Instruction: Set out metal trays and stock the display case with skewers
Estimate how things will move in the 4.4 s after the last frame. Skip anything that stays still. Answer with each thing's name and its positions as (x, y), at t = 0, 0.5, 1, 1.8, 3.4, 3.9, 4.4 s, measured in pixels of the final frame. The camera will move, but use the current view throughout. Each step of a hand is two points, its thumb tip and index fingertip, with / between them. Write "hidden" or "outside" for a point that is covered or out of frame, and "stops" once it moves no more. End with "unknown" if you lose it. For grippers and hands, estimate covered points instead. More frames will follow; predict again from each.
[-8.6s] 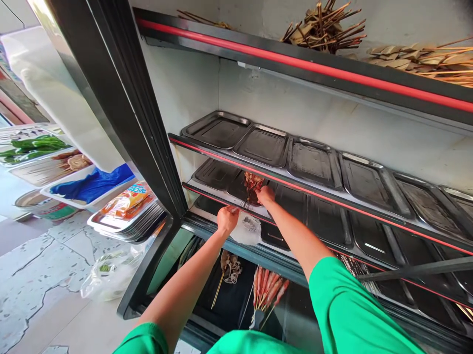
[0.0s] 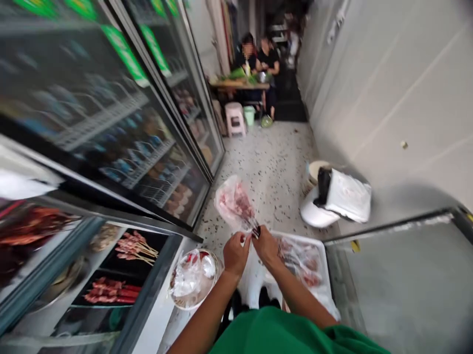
clear plastic bag of pink meat skewers: (235, 203) (129, 271) outside outside outside outside outside
left hand: (249, 236)/(245, 240) (149, 313)/(151, 308) outside outside outside outside outside
right hand: (254, 236)/(256, 233) (179, 289)/(182, 275) unknown

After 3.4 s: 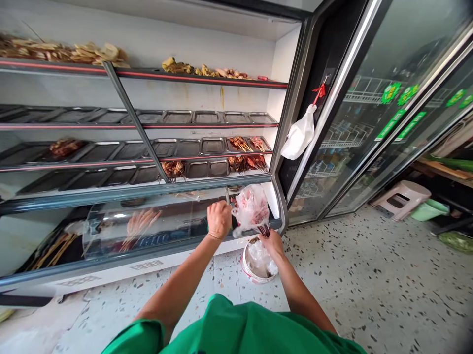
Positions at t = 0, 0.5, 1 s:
left hand: (230, 211)/(232, 210) (246, 225)/(247, 224) (248, 234)/(246, 236)

